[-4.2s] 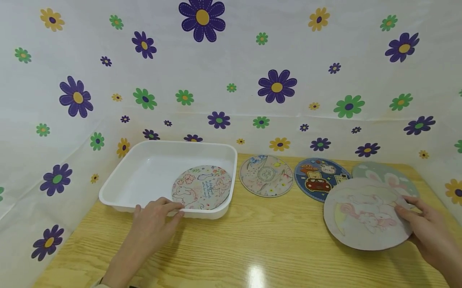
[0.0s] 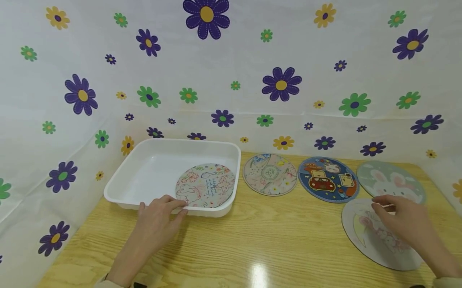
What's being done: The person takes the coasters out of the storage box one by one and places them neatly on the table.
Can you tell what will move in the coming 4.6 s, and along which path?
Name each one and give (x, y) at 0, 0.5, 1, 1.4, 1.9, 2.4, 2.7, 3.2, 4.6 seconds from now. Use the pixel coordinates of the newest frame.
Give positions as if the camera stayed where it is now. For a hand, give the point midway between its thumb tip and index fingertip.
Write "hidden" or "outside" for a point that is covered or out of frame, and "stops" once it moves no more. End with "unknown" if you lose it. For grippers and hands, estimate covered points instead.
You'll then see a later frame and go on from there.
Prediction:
right hand: (356, 199) (332, 194) (313, 193) (299, 189) (282, 184) (263, 178) (248, 174) (222, 172) (203, 170)

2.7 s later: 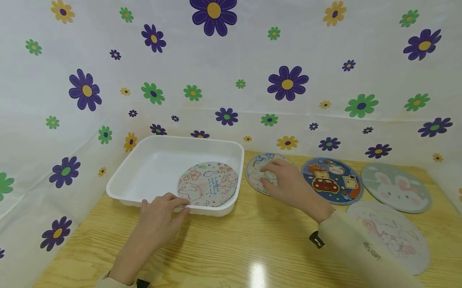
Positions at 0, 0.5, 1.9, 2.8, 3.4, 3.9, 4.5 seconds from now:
right hand: (251, 174) (225, 171) (206, 168) (207, 163) (206, 161) (199, 160) (196, 159)

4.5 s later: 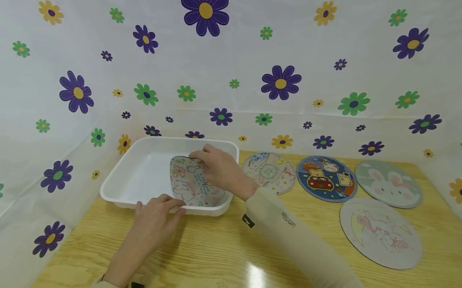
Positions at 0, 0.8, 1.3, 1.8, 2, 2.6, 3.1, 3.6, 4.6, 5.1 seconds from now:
pink bunny doodle coaster with blue lettering: (198, 182) (204, 179) (207, 181) (207, 179) (208, 176) (214, 174) (218, 172) (223, 175) (239, 181) (258, 184)
right hand: (191, 159) (202, 154) (204, 160) (209, 154) (211, 153) (221, 152) (228, 151) (234, 153) (250, 157) (268, 160)

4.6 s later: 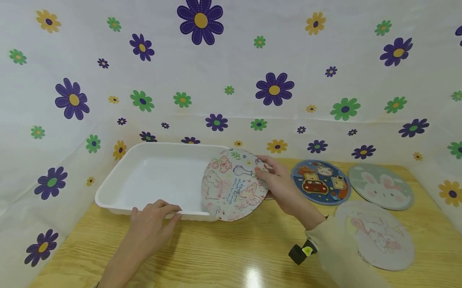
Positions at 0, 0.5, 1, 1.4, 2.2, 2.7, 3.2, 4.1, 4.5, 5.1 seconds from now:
pink bunny doodle coaster with blue lettering: (235, 185) (254, 187) (264, 194) (271, 198) (291, 213) (298, 225) (299, 230) stops
right hand: (245, 161) (263, 164) (272, 171) (281, 174) (296, 186) (302, 196) (305, 206) (305, 204) (308, 205) (309, 206)

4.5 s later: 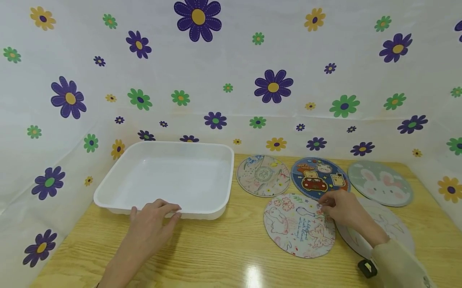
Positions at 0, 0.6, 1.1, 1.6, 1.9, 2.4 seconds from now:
right hand: (307, 203) (309, 203) (311, 215) stops

